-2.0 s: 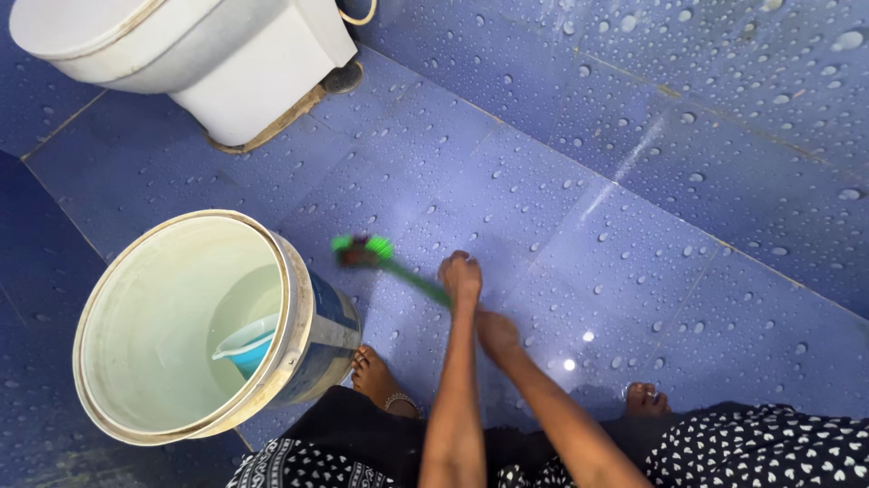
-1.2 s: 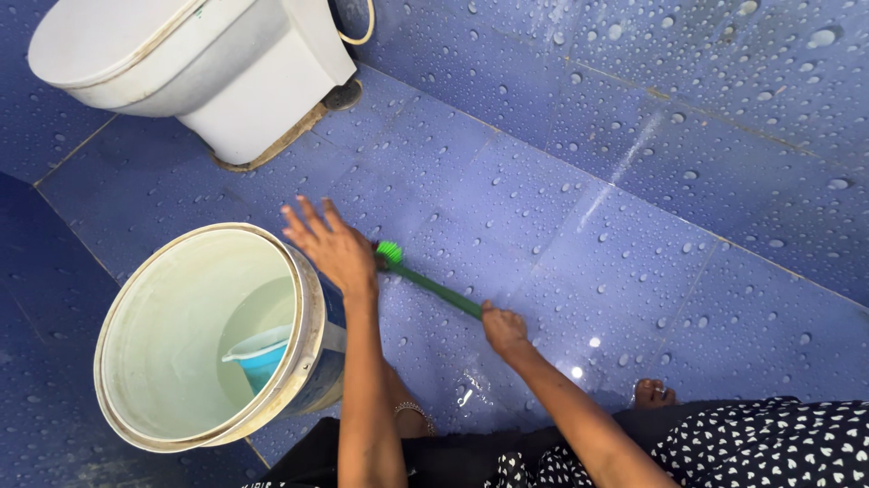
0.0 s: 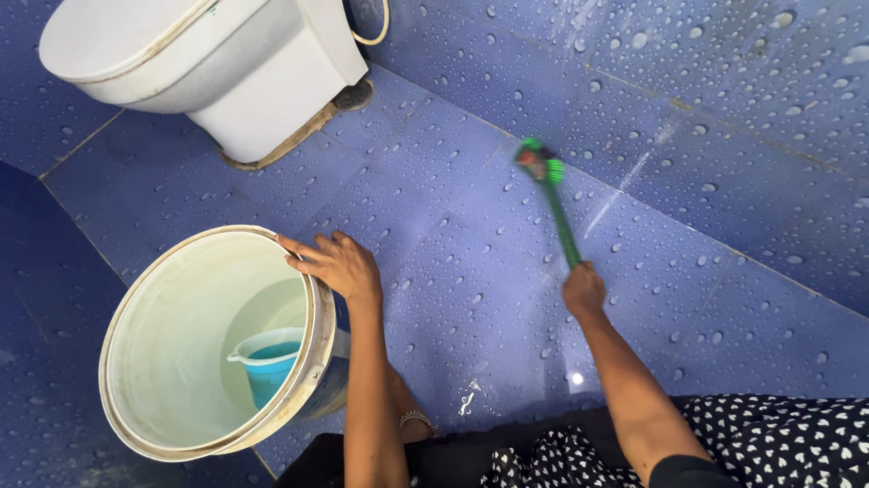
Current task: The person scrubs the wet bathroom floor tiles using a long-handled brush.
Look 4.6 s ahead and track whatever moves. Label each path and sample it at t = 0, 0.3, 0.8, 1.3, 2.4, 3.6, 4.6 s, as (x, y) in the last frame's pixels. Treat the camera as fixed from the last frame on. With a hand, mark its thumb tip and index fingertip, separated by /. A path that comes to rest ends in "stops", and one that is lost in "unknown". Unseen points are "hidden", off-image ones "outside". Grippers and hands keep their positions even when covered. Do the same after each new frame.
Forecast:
green long-handled scrub brush: (558, 217) (469, 260) (621, 265) (744, 331) (550, 320) (564, 299) (584, 366)
left hand: (343, 242)/(330, 241) (393, 241)/(382, 237) (547, 279)/(540, 268) (597, 303)/(577, 291) (504, 339)/(524, 315) (536, 339)/(530, 317) (541, 367)/(552, 350)
right hand: (571, 271)/(574, 268) (516, 320)/(514, 313) (619, 347)/(623, 343) (651, 355)/(653, 361) (649, 209)/(667, 201) (569, 184)/(587, 123) (581, 176)/(605, 119)

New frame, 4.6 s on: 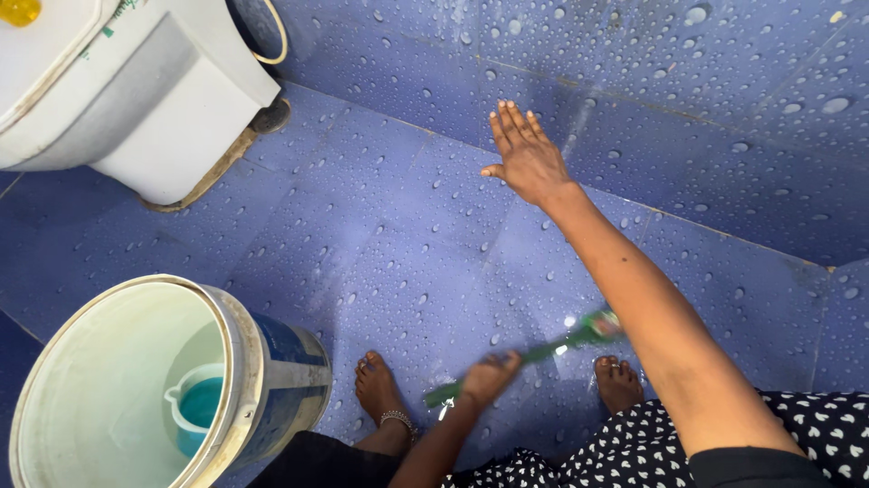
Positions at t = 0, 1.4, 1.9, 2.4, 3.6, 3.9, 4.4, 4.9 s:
green long-handled scrub brush: (536, 354) (492, 281) (389, 276) (503, 292) (389, 277) (357, 308) (436, 276) (411, 287)
left hand: (496, 363)/(504, 344) (470, 327)/(468, 311) (390, 304)/(377, 297) (479, 326)/(472, 306) (385, 298)/(380, 302) (370, 327)/(350, 324) (421, 302)/(417, 298) (407, 320)/(391, 317)
right hand: (484, 174)/(496, 116) (501, 179)/(520, 127) (523, 180)/(541, 130) (477, 195)/(491, 146) (495, 197)/(510, 151) (488, 204)/(505, 162) (452, 219)/(453, 169) (433, 203)/(434, 149)

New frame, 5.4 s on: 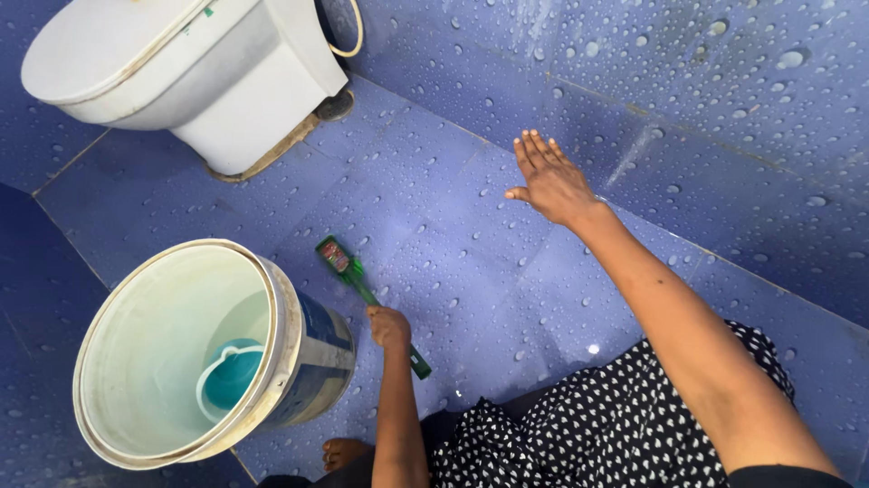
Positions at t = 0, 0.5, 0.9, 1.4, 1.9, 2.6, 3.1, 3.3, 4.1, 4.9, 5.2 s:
green long-handled scrub brush: (368, 297) (523, 298) (381, 304) (481, 256) (521, 247) (478, 226) (395, 280) (425, 248) (411, 238) (367, 238) (481, 220)
left hand: (381, 304)/(371, 309) (498, 317)/(499, 294) (390, 323)/(374, 320) (494, 258)/(486, 264) outside (134, 464)/(109, 453) (207, 431)/(156, 430) (274, 338)/(224, 340) (438, 290)/(420, 287) (395, 279)/(386, 286) (470, 265)/(460, 260)
right hand: (505, 192)/(519, 138) (505, 187)/(522, 135) (538, 183)/(560, 134) (481, 287)/(487, 290) (521, 299)/(539, 292) (507, 281)/(513, 252) (441, 317)/(451, 296) (463, 299)/(470, 271) (439, 309)/(434, 302) (397, 297)/(389, 294) (440, 274)/(436, 265)

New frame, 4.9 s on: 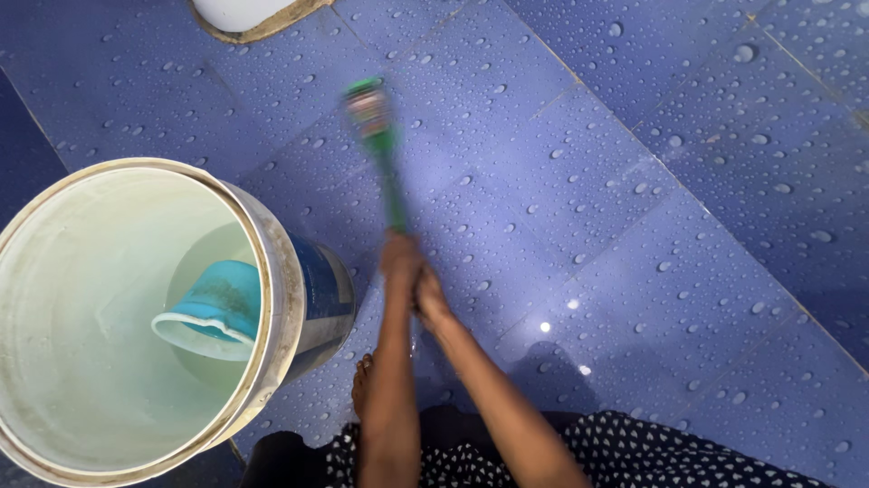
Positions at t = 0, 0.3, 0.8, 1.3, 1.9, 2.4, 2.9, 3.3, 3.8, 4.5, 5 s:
green long-handled scrub brush: (388, 183) (538, 198) (410, 151) (394, 201) (517, 237) (513, 219) (395, 257) (589, 219) (529, 210) (495, 197) (377, 279)
left hand: (411, 242)/(399, 245) (510, 250)/(496, 238) (411, 219)/(415, 228) (436, 242)/(424, 245) (454, 281)/(453, 282) (512, 287)/(503, 278) (440, 292)/(434, 300) (469, 281)/(475, 283) (444, 273)/(421, 265) (499, 281)/(489, 234) (529, 283)/(512, 233)
right hand: (412, 267)/(401, 259) (468, 249)/(465, 235) (435, 220)/(441, 197) (448, 272)/(447, 265) (506, 318)/(517, 318) (514, 286)/(520, 306) (443, 319)/(450, 319) (560, 279)/(558, 304) (525, 271)/(528, 298) (508, 268)/(517, 281) (441, 338)/(451, 340)

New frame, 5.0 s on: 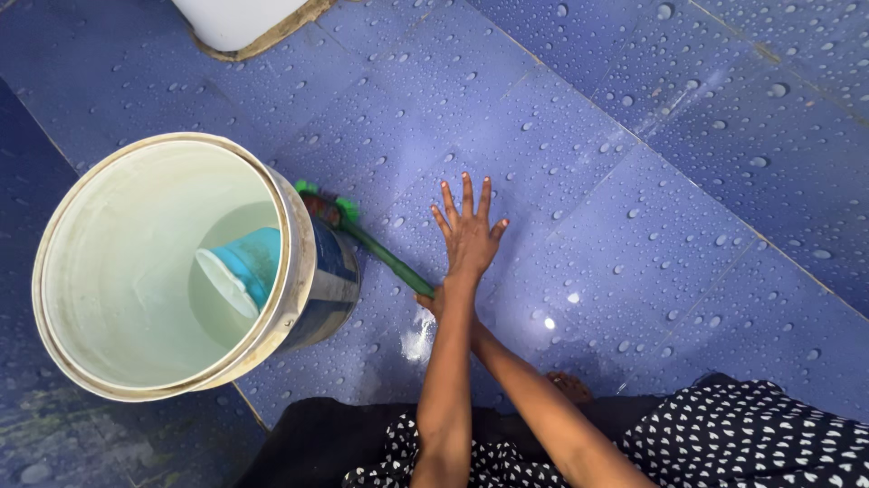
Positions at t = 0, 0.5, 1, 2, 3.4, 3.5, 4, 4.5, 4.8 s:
green long-handled scrub brush: (375, 248) (534, 194) (580, 172) (694, 221) (600, 183) (591, 188) (528, 222) (480, 258) (518, 191)
left hand: (506, 222)/(486, 178) (490, 228)/(467, 189) (488, 214)/(461, 178) (508, 221)/(495, 183) (476, 227)/(460, 190) (473, 227)/(456, 192) stops
right hand: (438, 295)/(447, 298) (530, 258)/(539, 274) (609, 220)/(623, 226) (757, 316)/(749, 271) (642, 258)/(637, 228) (636, 257)/(637, 229) (605, 274)/(586, 247) (559, 306)/(549, 284) (585, 248)/(573, 216)

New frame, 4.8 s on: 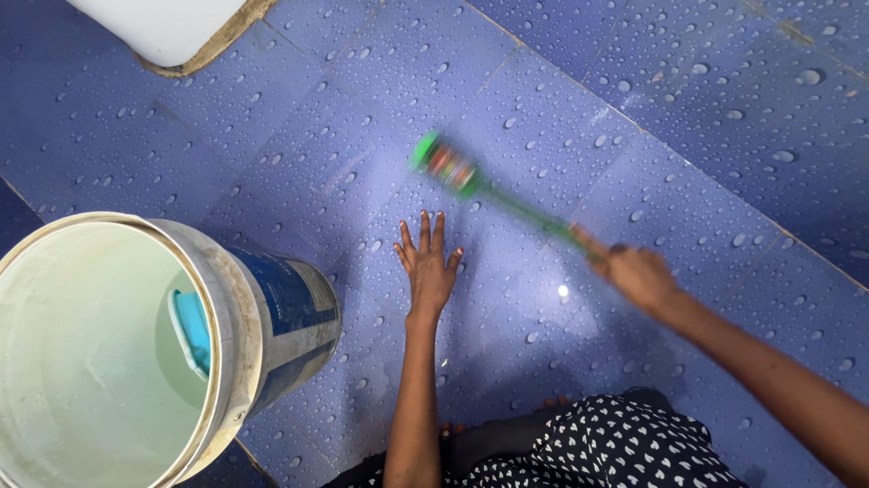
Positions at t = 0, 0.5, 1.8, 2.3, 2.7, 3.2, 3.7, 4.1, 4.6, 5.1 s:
green long-handled scrub brush: (511, 203) (436, 212) (412, 221) (667, 169) (616, 135) (552, 93) (766, 247) (650, 166) (608, 140) (733, 228)
left hand: (459, 254)/(438, 217) (453, 273)/(419, 237) (419, 207)/(374, 174) (468, 237)/(435, 204) (464, 247)/(433, 218) (450, 256)/(416, 228) (452, 258)/(419, 229) (451, 261)/(419, 233) (441, 268)/(408, 240) (450, 264)/(420, 235)
right hand: (592, 262)/(575, 227) (515, 245)/(502, 209) (498, 235)/(462, 208) (772, 251)/(730, 210) unknown

